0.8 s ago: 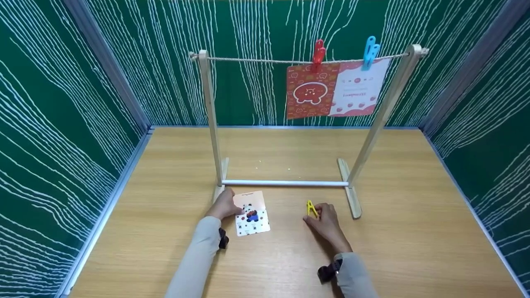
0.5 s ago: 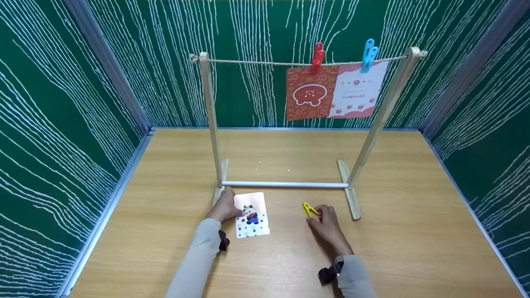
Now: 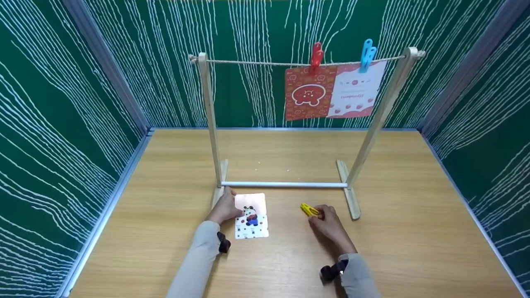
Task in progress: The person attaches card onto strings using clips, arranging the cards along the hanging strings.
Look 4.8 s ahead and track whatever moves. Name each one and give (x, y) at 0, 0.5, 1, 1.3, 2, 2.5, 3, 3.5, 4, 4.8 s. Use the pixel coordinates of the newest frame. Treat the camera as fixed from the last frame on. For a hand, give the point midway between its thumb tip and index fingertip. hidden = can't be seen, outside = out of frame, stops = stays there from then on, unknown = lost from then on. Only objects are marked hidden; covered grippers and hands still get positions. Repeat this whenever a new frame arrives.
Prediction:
panda picture card: (251, 216) (252, 216) (251, 215) (252, 209) (250, 191) (250, 171) (251, 153) (253, 139) (253, 124) (253, 103)
yellow clothespin: (309, 210) (308, 211) (309, 205) (308, 202) (305, 188) (300, 171) (294, 152) (289, 136) (284, 114) (284, 84)
left hand: (251, 202) (251, 201) (252, 199) (251, 194) (248, 179) (246, 160) (245, 142) (247, 127) (246, 112) (244, 91)
right hand: (323, 212) (323, 207) (322, 199) (323, 194) (319, 184) (314, 165) (308, 147) (303, 130) (301, 108) (301, 79)

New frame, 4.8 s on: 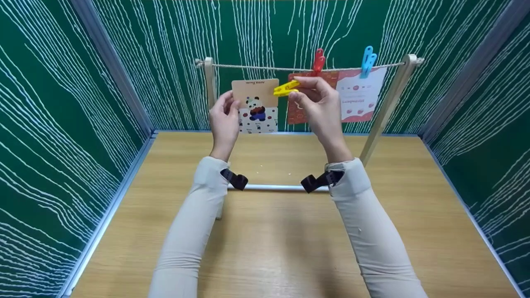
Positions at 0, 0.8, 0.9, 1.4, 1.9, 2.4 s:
panda picture card: (256, 107) (256, 96) stops
yellow clothespin: (287, 89) (281, 66) (278, 65) (271, 64) (267, 66) (265, 71)
left hand: (248, 94) (247, 83) (248, 82) (249, 82) (250, 83) (252, 86)
right hand: (304, 84) (298, 61) (295, 60) (286, 58) (281, 58) (274, 59)

